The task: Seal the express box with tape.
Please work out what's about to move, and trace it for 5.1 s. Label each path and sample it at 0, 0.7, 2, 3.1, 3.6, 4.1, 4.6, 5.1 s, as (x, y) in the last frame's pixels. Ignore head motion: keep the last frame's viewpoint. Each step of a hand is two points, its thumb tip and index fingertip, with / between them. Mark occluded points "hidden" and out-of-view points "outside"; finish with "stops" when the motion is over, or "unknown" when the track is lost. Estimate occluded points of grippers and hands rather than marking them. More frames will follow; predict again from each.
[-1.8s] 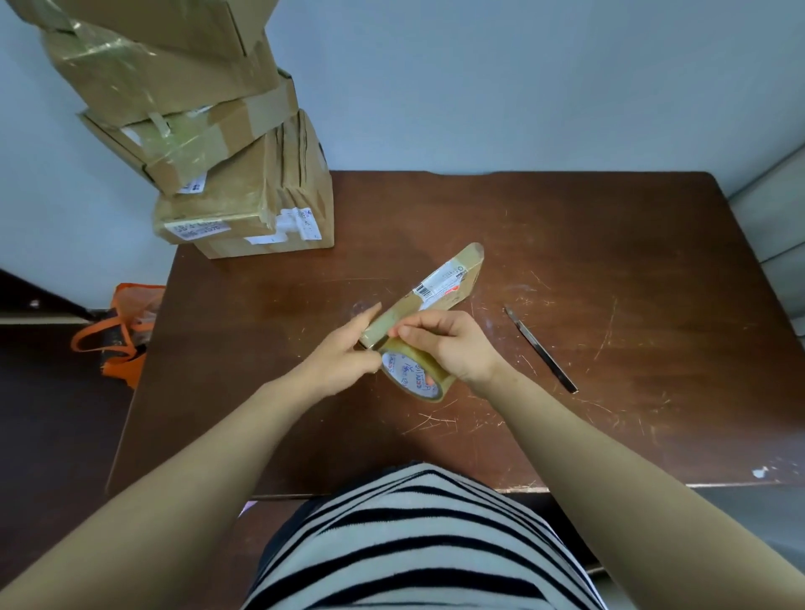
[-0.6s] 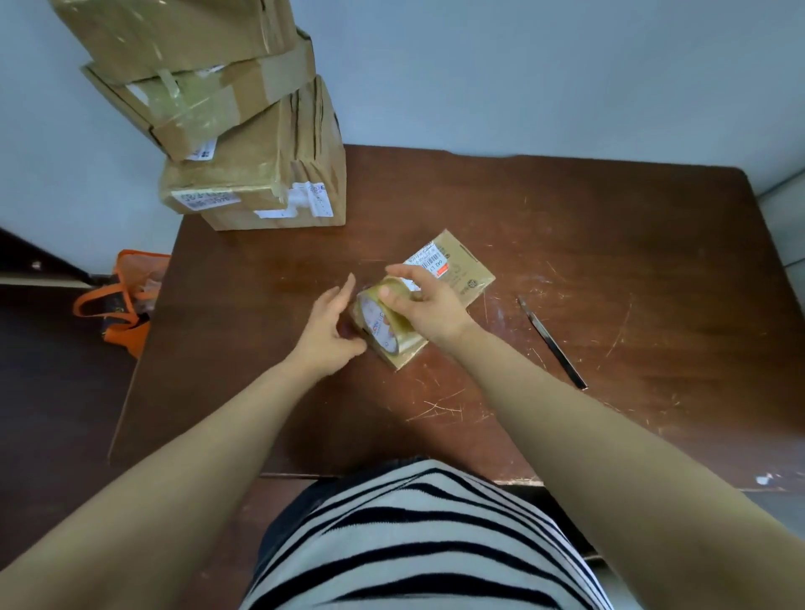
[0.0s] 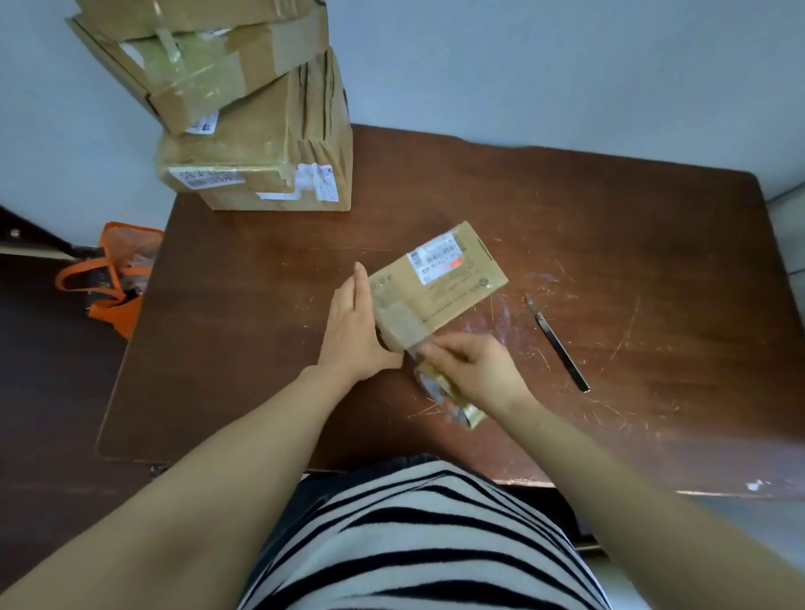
flat cardboard box with white labels: (434, 284) (445, 286) (437, 284) (446, 270) (450, 276) (443, 284) (434, 295) (437, 291)
roll of packing tape: (450, 394) (453, 396) (457, 390) (425, 353) (417, 342) (404, 331) (459, 430) (455, 420)
left hand: (413, 356)/(351, 264) (413, 307)/(395, 253) (404, 372)/(410, 305) (410, 298)/(419, 278) (406, 281)/(408, 281) (393, 279)/(394, 283) (388, 270)/(386, 278) (438, 324)/(398, 278)
right hand: (418, 347)/(414, 357) (427, 353)/(425, 362) (426, 343)/(423, 340) (409, 323)/(399, 328) (405, 322)/(419, 304) (407, 309)/(392, 288) (435, 376)/(420, 384) (430, 370)/(433, 365)

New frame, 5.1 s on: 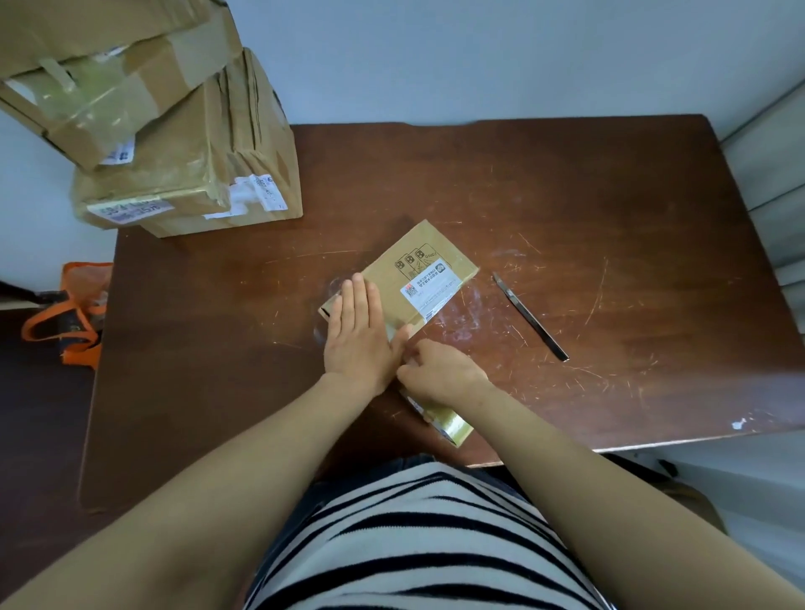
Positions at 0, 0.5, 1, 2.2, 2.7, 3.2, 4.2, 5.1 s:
flat cardboard box with white labels: (402, 287) (409, 283) (409, 283) (409, 283) (409, 283) (412, 283) (413, 282) (387, 211)
roll of packing tape: (438, 414) (436, 403) (436, 403) (432, 395) (430, 395) (438, 408) (452, 416) (427, 383)
slim metal utility knife: (531, 318) (531, 318) (530, 313) (434, 338) (496, 317) hidden hidden (522, 310)
left hand: (408, 320)/(361, 279) (364, 338)/(353, 350) (412, 378)/(420, 378) (410, 366)/(418, 364) (408, 364)/(408, 366) (417, 371)/(413, 377) (428, 386)/(433, 388) (400, 355)/(406, 356)
right hand: (405, 369)/(410, 362) (422, 369)/(422, 335) (527, 322)/(539, 309) (439, 309)/(438, 323) (468, 303)/(464, 305) (385, 338)/(352, 317) (409, 334)/(357, 315) (353, 212)/(314, 204)

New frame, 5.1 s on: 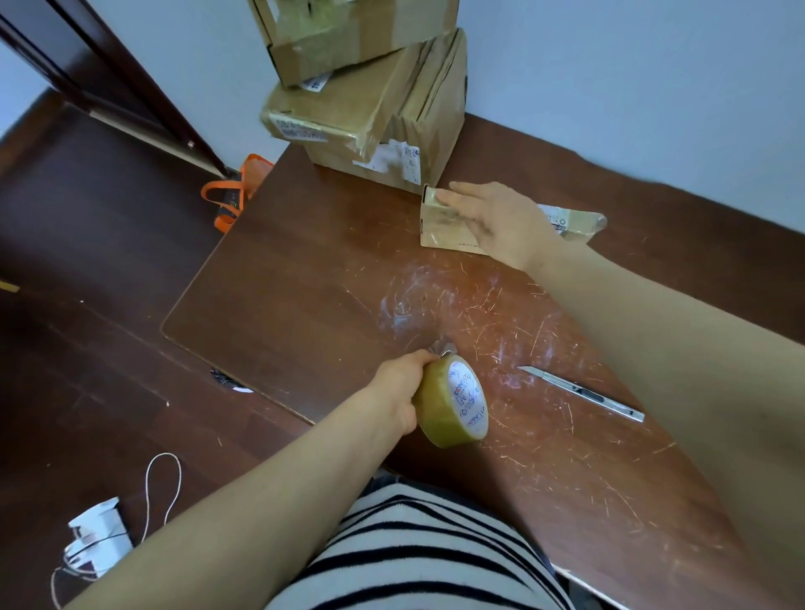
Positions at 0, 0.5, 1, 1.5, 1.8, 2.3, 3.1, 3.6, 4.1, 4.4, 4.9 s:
flat cardboard box with white labels: (506, 226) (508, 225) (529, 258) stops
roll of packing tape: (450, 401) (453, 386) (436, 378) (432, 372) (436, 363) (443, 356) (442, 340) (434, 318) (439, 294) stops
left hand: (441, 361)/(446, 366) (444, 342)/(450, 347) (432, 331)/(436, 340) (427, 324)/(429, 331) (435, 314)/(439, 324) (445, 303)/(447, 308) (444, 294)/(449, 286) (434, 285)/(408, 237) (433, 295)/(435, 237) (435, 286)/(437, 236) (436, 285)/(433, 234)
right hand: (471, 212)/(442, 188) (452, 203)/(440, 184) (472, 290)/(467, 247) (479, 286)/(461, 238) (482, 293)/(459, 239) (488, 280)/(481, 256) (458, 281)/(477, 255) (438, 291)/(447, 266) (441, 263)/(432, 239) (440, 284)/(429, 257) (441, 265)/(440, 254)

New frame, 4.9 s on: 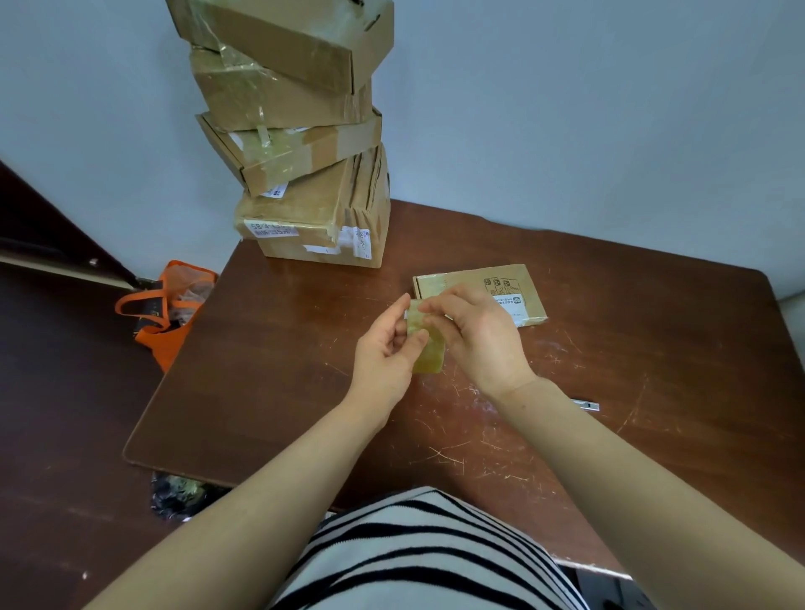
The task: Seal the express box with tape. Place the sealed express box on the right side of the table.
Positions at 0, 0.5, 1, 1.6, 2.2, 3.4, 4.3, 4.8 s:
flat cardboard box with white labels: (481, 296) (481, 296) (481, 296) (481, 296) (600, 320) (689, 333) (697, 281) (697, 281)
roll of packing tape: (425, 337) (424, 345) (358, 352) (371, 378) stops
left hand: (422, 334)/(408, 294) (422, 339)/(400, 303) (385, 354)/(365, 305) (442, 321)/(419, 307) (571, 342)/(563, 311) (689, 335)/(683, 316) (678, 286)/(649, 264) (511, 131)/(518, 95)
right hand: (430, 314)/(422, 307) (428, 326)/(420, 326) (393, 339)/(388, 333) (535, 331)/(554, 322) (679, 335)/(672, 329) (794, 366)/outside (740, 287)/(736, 265) (532, 151)/(518, 137)

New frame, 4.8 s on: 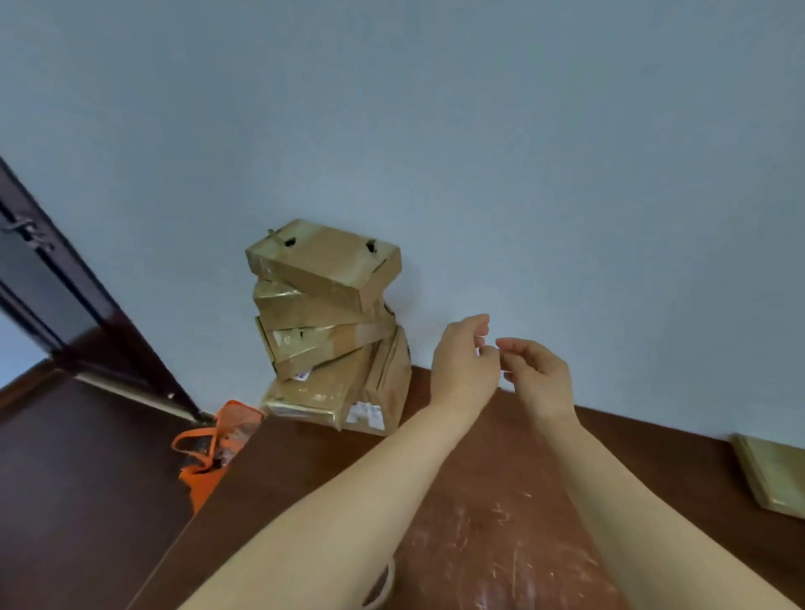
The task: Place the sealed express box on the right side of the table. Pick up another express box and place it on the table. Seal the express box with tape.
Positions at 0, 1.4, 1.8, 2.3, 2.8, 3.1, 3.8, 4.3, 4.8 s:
roll of packing tape: (375, 584) (375, 584) (375, 584) (366, 567) (495, 490) (488, 485) stops
cardboard box with two torn holes: (324, 260) (251, 285) (187, 417) (233, 546) (350, 544) (391, 540) (393, 546) stops
left hand: (481, 348)/(488, 318) (80, 287)/(106, 307) (40, 463)/(39, 464) (116, 585)/(101, 597) (265, 561)/(256, 565) (312, 578)/(307, 584) (334, 565)/(332, 488) (338, 557)/(337, 490) (338, 549)/(339, 493)
right hand: (508, 358)/(496, 345) (252, 321)/(280, 313) (201, 438)/(229, 426) (388, 555)/(401, 532) (507, 509)/(525, 513) (416, 539)/(412, 527) (387, 593)/(384, 565) outside/(335, 584) outside/(337, 570)

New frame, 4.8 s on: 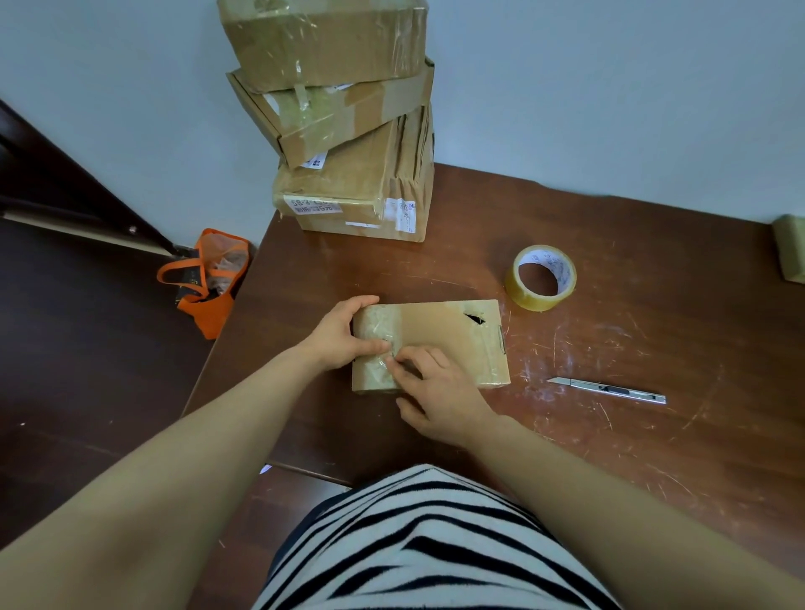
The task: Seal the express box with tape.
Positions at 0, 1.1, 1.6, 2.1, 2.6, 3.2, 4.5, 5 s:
cardboard box with two torn holes: (430, 345) (431, 344) (430, 345) (431, 347) (431, 347) (432, 347) (432, 347) (395, 358)
left hand: (389, 346)/(377, 298) (379, 348)/(375, 295) (376, 355)/(372, 297) (378, 353)/(374, 296) (379, 352)/(374, 297) (382, 350)/(373, 298) (384, 317)/(370, 267) (443, 425)/(430, 314)
right hand: (398, 400)/(391, 363) (388, 402)/(385, 345) (382, 342)/(380, 335) (384, 339)/(380, 340) (389, 339)/(380, 333) (390, 341)/(390, 339) (505, 320)/(504, 292) (474, 361)/(465, 317)

